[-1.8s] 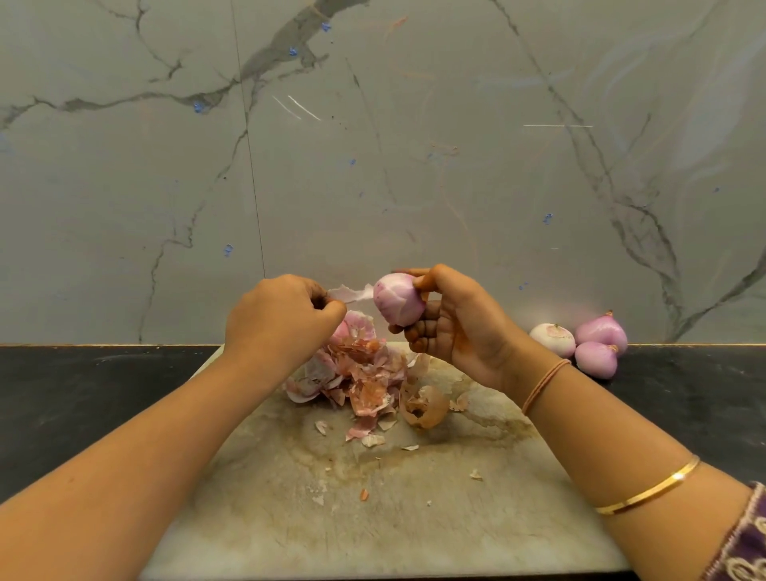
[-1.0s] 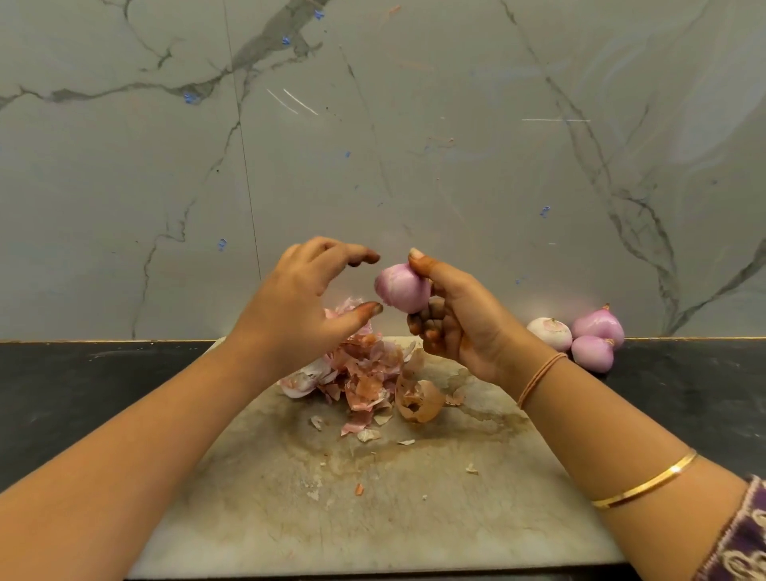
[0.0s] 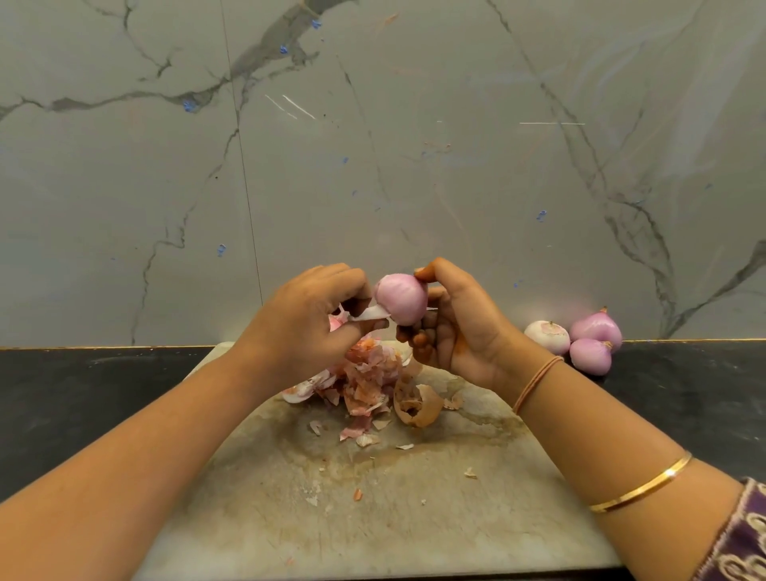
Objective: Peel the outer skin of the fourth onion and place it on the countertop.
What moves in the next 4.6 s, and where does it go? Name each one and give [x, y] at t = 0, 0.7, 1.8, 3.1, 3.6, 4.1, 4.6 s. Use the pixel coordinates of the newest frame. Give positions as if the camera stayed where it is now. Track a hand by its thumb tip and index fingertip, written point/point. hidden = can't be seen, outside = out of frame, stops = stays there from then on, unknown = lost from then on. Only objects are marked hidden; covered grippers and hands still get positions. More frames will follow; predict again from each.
peeled pink-white onion: [401, 298] [398, 292] [392, 302] [393, 295] [399, 292] [466, 308] [561, 359]
left hand: [377, 317]/[357, 313] [339, 317]/[347, 309] [370, 297]/[371, 299] [369, 305]/[370, 305] [349, 277]/[356, 290] [333, 281]/[338, 277] [334, 277]/[336, 274]
right hand: [411, 276]/[387, 308] [410, 283]/[390, 278] [380, 291]/[374, 281] [380, 280]/[389, 276] [371, 307]/[397, 264] [444, 320]/[456, 285] [547, 357]/[549, 334]

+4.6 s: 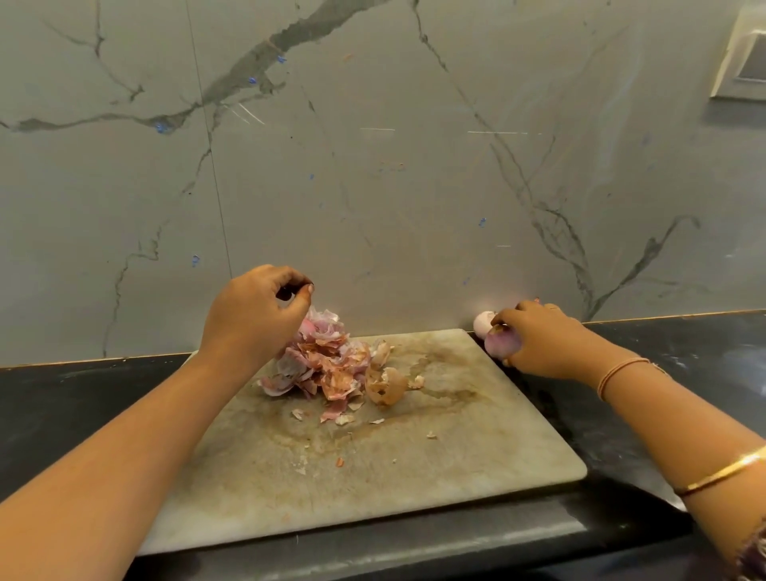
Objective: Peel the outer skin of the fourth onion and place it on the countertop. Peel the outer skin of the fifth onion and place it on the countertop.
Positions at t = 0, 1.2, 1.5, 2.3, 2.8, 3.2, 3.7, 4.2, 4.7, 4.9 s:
onion with orange-pink skin: hidden [290, 318] [284, 286] [341, 289] [336, 294] [333, 293] [337, 292] [331, 292] stops
left hand: [307, 281]/[308, 278] [311, 316]/[297, 304] [298, 278]/[282, 257] [326, 280]/[325, 265] [329, 293]/[326, 281] [303, 288]/[318, 276] [315, 272]/[320, 274] [279, 283]/[289, 272] [318, 286]/[319, 273] [318, 287]/[320, 277]
right hand: [492, 341]/[493, 322] [309, 303]/[298, 291] [328, 274]/[328, 270] [314, 297]/[336, 264] [304, 314]/[329, 267] [306, 310]/[332, 267] [306, 303]/[336, 264] [322, 304]/[327, 260] stops

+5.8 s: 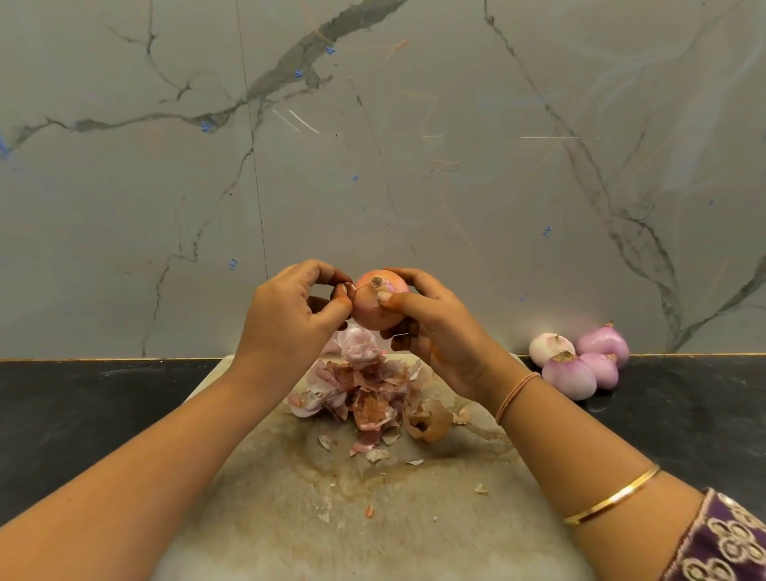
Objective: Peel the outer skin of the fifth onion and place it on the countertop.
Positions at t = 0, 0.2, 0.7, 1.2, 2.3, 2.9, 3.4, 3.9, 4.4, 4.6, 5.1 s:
onion with orange-pink skin: [379, 300] [378, 303] [381, 309] [373, 316] [389, 299] [390, 302] [390, 306] [389, 308] [393, 297] [384, 297] [390, 289]
left hand: [345, 287]/[349, 283] [332, 283]/[339, 284] [366, 296]/[371, 283] [353, 302]/[355, 300] [401, 331]/[385, 281] [381, 332]/[379, 312] [390, 333]/[380, 305] [393, 335]/[379, 303] [387, 303]/[346, 263] [364, 292]/[344, 266] [335, 295]/[335, 276]
right hand: [377, 297]/[374, 276] [376, 297]/[375, 288] [383, 294]/[368, 288] [368, 302]/[363, 291] [397, 277]/[376, 288] [400, 281]/[378, 293] [396, 281]/[376, 292] [397, 285]/[367, 297] [392, 280]/[392, 278] [380, 283]/[393, 267] [392, 275]/[395, 269]

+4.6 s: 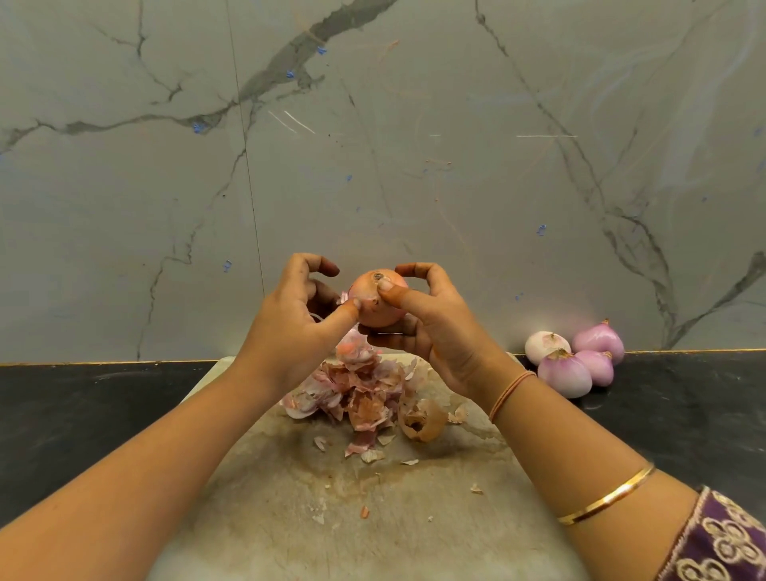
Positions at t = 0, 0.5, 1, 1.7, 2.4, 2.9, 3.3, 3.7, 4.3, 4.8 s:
onion with orange-pink skin: [378, 297] [384, 288] [380, 289] [385, 300] [399, 289] [379, 307] [382, 305] [380, 308] [378, 315] [381, 309]
left hand: [359, 292]/[338, 266] [330, 295]/[329, 277] [331, 294]/[328, 310] [351, 292]/[361, 286] [365, 316]/[364, 279] [383, 335]/[367, 292] [379, 327]/[370, 274] [384, 333]/[365, 293] [380, 341]/[367, 303] [388, 325]/[367, 292]
right hand: [375, 283]/[388, 266] [386, 275]/[390, 269] [388, 273]/[383, 272] [388, 273]/[374, 291] [407, 269]/[397, 280] [377, 286]/[379, 284] [379, 281]/[382, 284] [377, 282]/[379, 286] [370, 291]/[374, 291] [379, 288]/[380, 289]

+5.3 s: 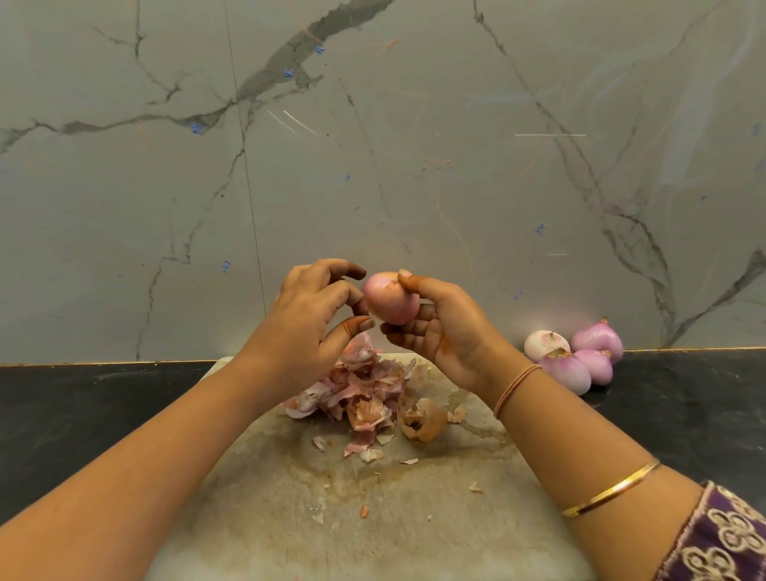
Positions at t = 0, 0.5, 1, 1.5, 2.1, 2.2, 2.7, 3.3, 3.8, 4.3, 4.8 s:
onion with orange-pink skin: [391, 298] [384, 307] [383, 313] [385, 312] [406, 297] [399, 301] [388, 309] [413, 294] [402, 311] [402, 315] [390, 300]
left hand: [372, 319]/[368, 314] [382, 330]/[380, 283] [374, 333]/[373, 306] [372, 316]/[372, 303] [363, 332]/[376, 314] [373, 326]/[375, 287] [371, 318]/[375, 296] [363, 333]/[374, 324] [385, 327]/[385, 282] [393, 335]/[396, 305] [377, 318]/[374, 308]
right hand: [395, 275]/[385, 287] [391, 282]/[376, 291] [387, 286]/[374, 296] [388, 286]/[379, 297] [416, 280]/[394, 297] [409, 283]/[389, 298] [398, 284]/[377, 298] [427, 282]/[398, 295] [412, 288]/[396, 300] [406, 288]/[397, 305] [390, 277]/[379, 293]

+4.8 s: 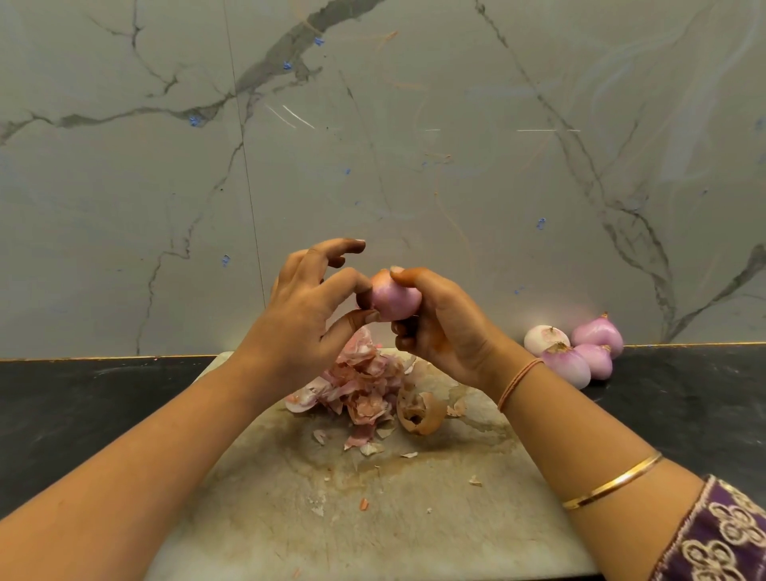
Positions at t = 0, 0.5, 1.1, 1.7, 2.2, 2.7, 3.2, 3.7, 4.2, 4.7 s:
onion with orange-pink skin: [390, 295] [401, 291] [386, 303] [385, 301] [386, 301] [384, 315] [386, 313] [388, 303] [385, 305] [394, 295]
left hand: [377, 313]/[374, 302] [377, 334]/[374, 296] [374, 308]/[376, 272] [374, 308]/[377, 274] [378, 311]/[367, 278] [362, 302]/[360, 305] [364, 302]/[364, 301] [364, 293]/[358, 287] [315, 284]/[335, 272] [383, 324]/[382, 265]
right hand: [390, 271]/[379, 287] [405, 258]/[386, 286] [383, 264]/[366, 300] [393, 260]/[370, 294] [389, 262]/[376, 295] [377, 274]/[379, 304] [379, 269]/[379, 302] [384, 262]/[379, 291] [388, 271]/[378, 295] [412, 267]/[379, 295]

